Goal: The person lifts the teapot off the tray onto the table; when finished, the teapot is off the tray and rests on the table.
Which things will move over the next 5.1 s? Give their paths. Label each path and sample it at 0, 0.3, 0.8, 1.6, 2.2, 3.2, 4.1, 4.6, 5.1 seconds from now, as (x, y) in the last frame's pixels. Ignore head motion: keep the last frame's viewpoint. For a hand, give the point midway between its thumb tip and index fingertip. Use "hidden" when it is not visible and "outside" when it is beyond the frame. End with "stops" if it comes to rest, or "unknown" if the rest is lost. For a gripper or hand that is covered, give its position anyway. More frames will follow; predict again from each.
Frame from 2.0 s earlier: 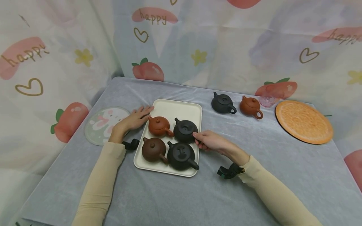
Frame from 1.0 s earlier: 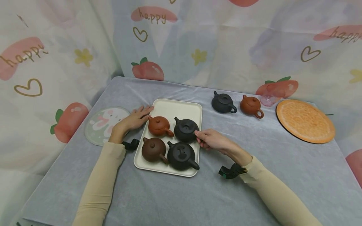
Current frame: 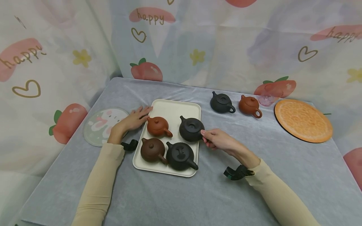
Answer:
black teapot with smooth round lid: (192, 129) (194, 129) (199, 129) (208, 129) (215, 128) (222, 128) stops
right hand: (204, 138) (207, 139) (212, 139) (220, 138) (227, 138) (233, 137) stops

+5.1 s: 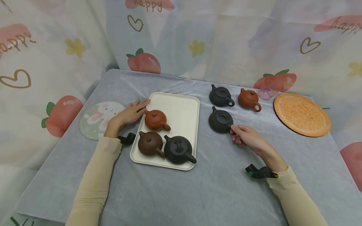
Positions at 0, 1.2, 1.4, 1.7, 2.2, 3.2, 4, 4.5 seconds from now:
right hand: (232, 130) (239, 130) (240, 130) (240, 130) (229, 137) (201, 151) (195, 158) (192, 159)

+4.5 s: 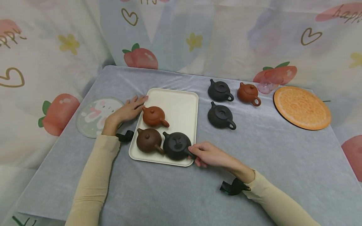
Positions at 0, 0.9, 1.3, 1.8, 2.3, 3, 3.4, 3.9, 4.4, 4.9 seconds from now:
black teapot with embossed lid: (177, 146) (178, 146) (177, 146) (178, 146) (180, 144) (187, 144) (190, 144) (197, 146) (203, 146) (209, 148)
right hand: (191, 156) (190, 157) (191, 158) (191, 158) (194, 156) (202, 157) (206, 157) (212, 158) (219, 160) (225, 161)

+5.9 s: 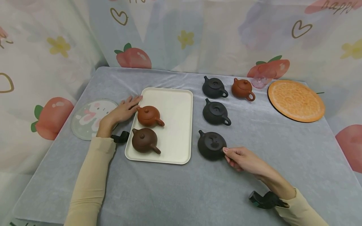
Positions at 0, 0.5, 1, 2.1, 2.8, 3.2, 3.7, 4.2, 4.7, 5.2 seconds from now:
right hand: (228, 158) (229, 159) (229, 159) (234, 154) (220, 143) (207, 137) (190, 130) (180, 125) (172, 122) (163, 121)

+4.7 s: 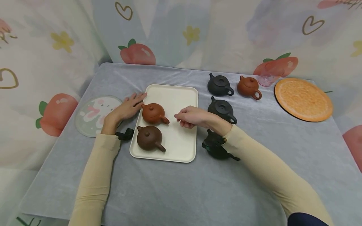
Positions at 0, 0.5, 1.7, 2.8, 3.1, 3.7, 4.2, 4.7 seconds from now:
orange-red clay teapot: (153, 113) (153, 113) (156, 114) (160, 111) (162, 111) (169, 116) (171, 121) (173, 127)
right hand: (177, 120) (168, 120) (168, 121) (171, 118) (174, 119) (181, 124) (185, 129) (188, 136)

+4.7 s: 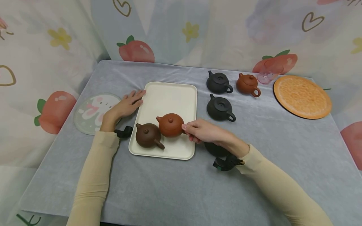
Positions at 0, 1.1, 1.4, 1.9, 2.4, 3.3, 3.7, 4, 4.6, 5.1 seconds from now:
orange-red clay teapot: (171, 125) (179, 140) (181, 144) (187, 153) (193, 161) (214, 171) (225, 175) (234, 176) (252, 173) (264, 163)
right hand: (187, 134) (197, 149) (201, 153) (207, 164) (214, 172) (237, 185) (249, 190) (259, 193) (278, 193) (287, 183)

